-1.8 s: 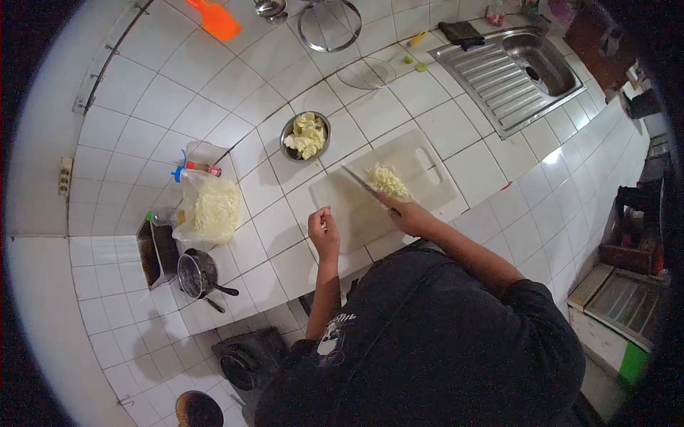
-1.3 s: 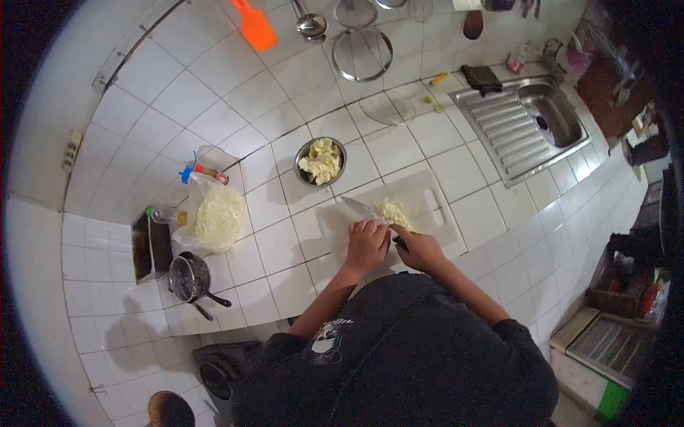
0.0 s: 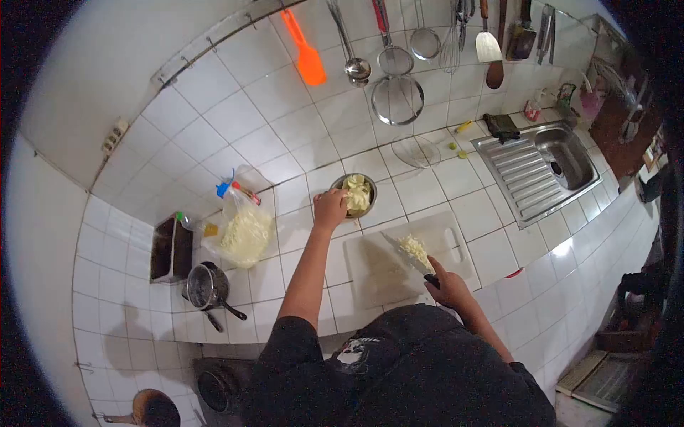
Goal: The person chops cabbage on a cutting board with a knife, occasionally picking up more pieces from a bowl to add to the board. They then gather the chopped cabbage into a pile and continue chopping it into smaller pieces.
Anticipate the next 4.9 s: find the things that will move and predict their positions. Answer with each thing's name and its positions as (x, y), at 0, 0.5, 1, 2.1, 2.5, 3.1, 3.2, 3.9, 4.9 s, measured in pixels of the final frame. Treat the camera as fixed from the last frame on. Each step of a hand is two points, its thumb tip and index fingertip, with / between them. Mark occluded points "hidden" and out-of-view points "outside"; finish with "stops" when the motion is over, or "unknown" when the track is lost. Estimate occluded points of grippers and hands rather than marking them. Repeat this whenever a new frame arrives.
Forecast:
black-handled kitchen knife: (411, 260) (409, 260) (406, 262) (410, 229) (421, 231) (420, 228) (417, 229) (431, 226) (410, 241)
handful of cabbage leaves: (348, 199) (336, 190) (332, 186) (382, 256) (391, 260) (402, 252) (402, 254) (369, 247) (366, 258)
left hand: (344, 198)/(346, 190) (332, 186)/(328, 183) (331, 182)/(332, 185) (373, 248)/(380, 253) (383, 256)/(373, 247) (395, 262)/(401, 259) (395, 264)/(404, 263) (355, 240)/(361, 241) (370, 264)/(365, 253)
right hand: (428, 283)/(432, 253) (426, 284)/(430, 253) (424, 284)/(425, 256) (397, 260)/(397, 246) (405, 261)/(407, 247) (401, 259)/(408, 244) (398, 264)/(406, 245) (415, 258)/(418, 243) (400, 271)/(404, 257)

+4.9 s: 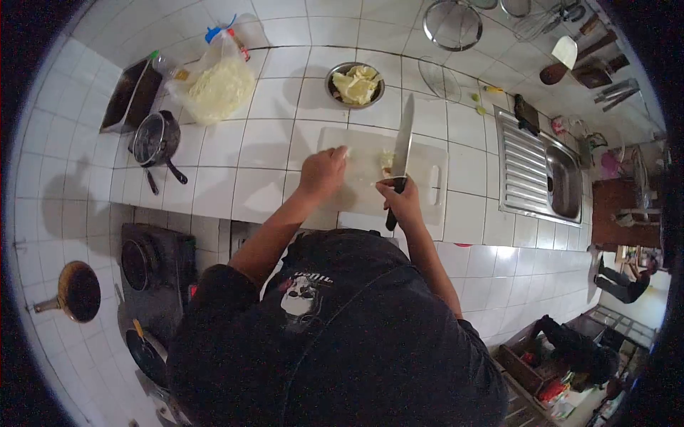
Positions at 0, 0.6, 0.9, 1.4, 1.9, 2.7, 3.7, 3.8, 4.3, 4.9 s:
black-handled kitchen knife: (401, 158) (417, 176) (421, 178) (395, 174) (379, 170) (375, 172) (371, 170) (370, 169) (366, 167) (366, 166)
handful of cabbage leaves: (344, 154) (358, 172) (339, 148) (355, 169) (363, 171) (366, 180) (364, 178) stops
left hand: (346, 162)/(345, 149) (357, 180)/(358, 171) (340, 148)/(339, 144) (363, 187)/(365, 177) (363, 180)/(363, 175) (363, 183)/(366, 175) (359, 183)/(360, 174) stops
right hand: (377, 184)/(385, 171) (393, 200)/(402, 189) (398, 199)/(406, 189) (396, 197)/(402, 181) (381, 200)/(387, 170) (375, 206)/(385, 175) (374, 204)/(382, 174) (373, 203)/(381, 172) (367, 202)/(377, 170) (365, 200)/(374, 170)

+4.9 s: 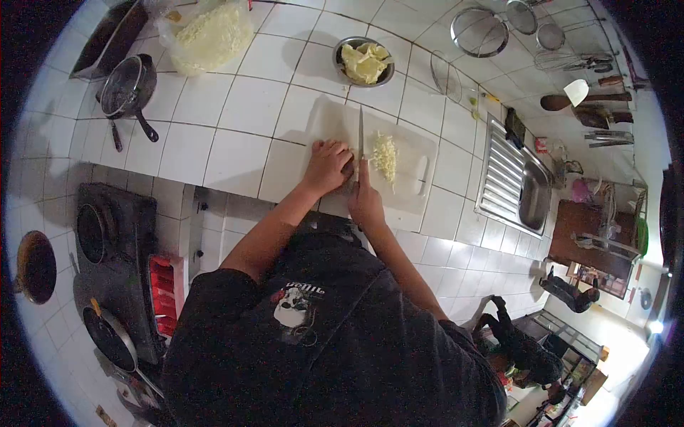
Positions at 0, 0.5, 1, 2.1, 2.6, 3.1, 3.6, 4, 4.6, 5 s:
left hand: (349, 162)/(350, 157) (348, 162)/(346, 156) (349, 157)/(346, 154) (349, 163)/(344, 157) (348, 164)/(349, 157) (335, 163)/(339, 154) stops

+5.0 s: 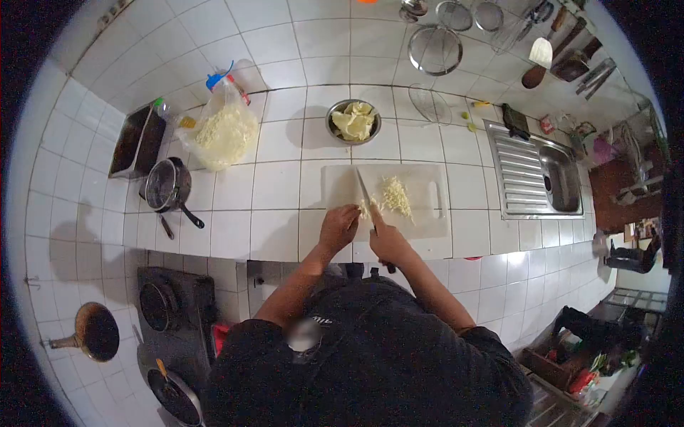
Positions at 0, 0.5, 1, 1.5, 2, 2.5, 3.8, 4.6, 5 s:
black-handled kitchen knife: (368, 200) (364, 194) (363, 195) (360, 194) (361, 192) (359, 189) (354, 195) stops
left hand: (356, 217)/(357, 209) (355, 220)/(360, 211) (352, 218)/(355, 208) (354, 216)/(356, 210) (352, 216)/(355, 209) (352, 214)/(353, 206) (351, 214)/(350, 211) (347, 209)/(345, 205) (346, 209)/(343, 203)
right hand: (373, 233)/(375, 203) (371, 227)/(372, 199) (368, 228)/(371, 197) (367, 225)/(369, 197) (367, 224)/(369, 193) (364, 220)/(369, 190) (358, 224)/(363, 193) stops

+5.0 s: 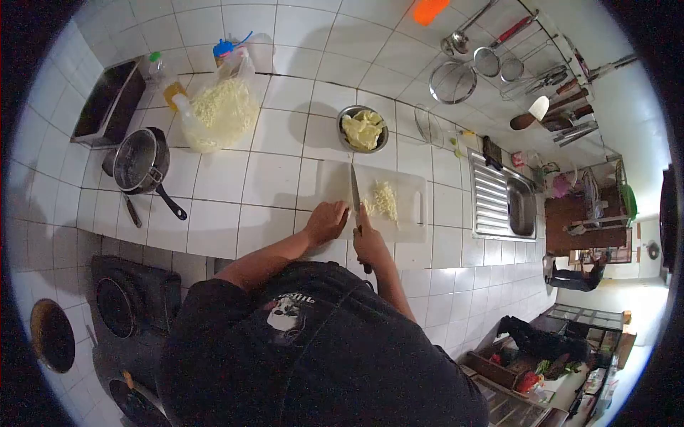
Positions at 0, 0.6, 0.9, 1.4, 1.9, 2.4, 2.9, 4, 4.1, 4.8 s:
black-handled kitchen knife: (357, 201) (352, 196) (354, 195) (360, 189) (366, 195) (374, 206) (371, 210) stops
left hand: (345, 215)/(343, 208) (345, 211)/(344, 205) (343, 213)/(343, 208) (344, 216)/(348, 206) (355, 209)/(353, 203) (359, 183)/(364, 168) (360, 184)/(361, 165) (363, 183)/(365, 167) stops
right hand: (357, 227)/(368, 200) (349, 227)/(360, 199) (352, 223)/(362, 196) (363, 222)/(367, 189) (373, 218)/(383, 196) (387, 225)/(390, 216) (384, 219)/(390, 222) (376, 226)/(380, 226) (379, 226)/(382, 225) (381, 222)/(386, 220)

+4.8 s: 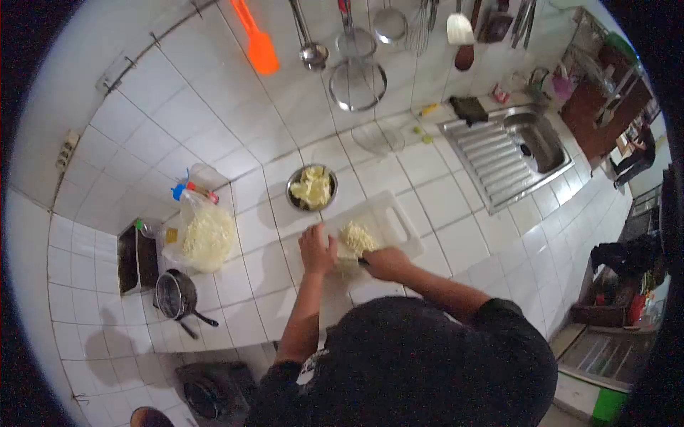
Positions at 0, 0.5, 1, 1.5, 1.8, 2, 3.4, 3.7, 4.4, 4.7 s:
left hand: (330, 234)/(323, 221) (333, 243)/(326, 231) (331, 238)/(322, 227) (336, 241)/(327, 230) (337, 246)/(329, 235) (336, 243)/(329, 233) (338, 236)/(331, 226) stops
right hand: (362, 266)/(370, 259) (364, 267)/(370, 260) (363, 261)/(365, 252) (367, 266)/(373, 259) (368, 269)/(372, 262) (366, 267)/(372, 260) (370, 255)/(376, 249) (370, 256)/(379, 248) (367, 262)/(372, 256) (364, 267)/(374, 264)

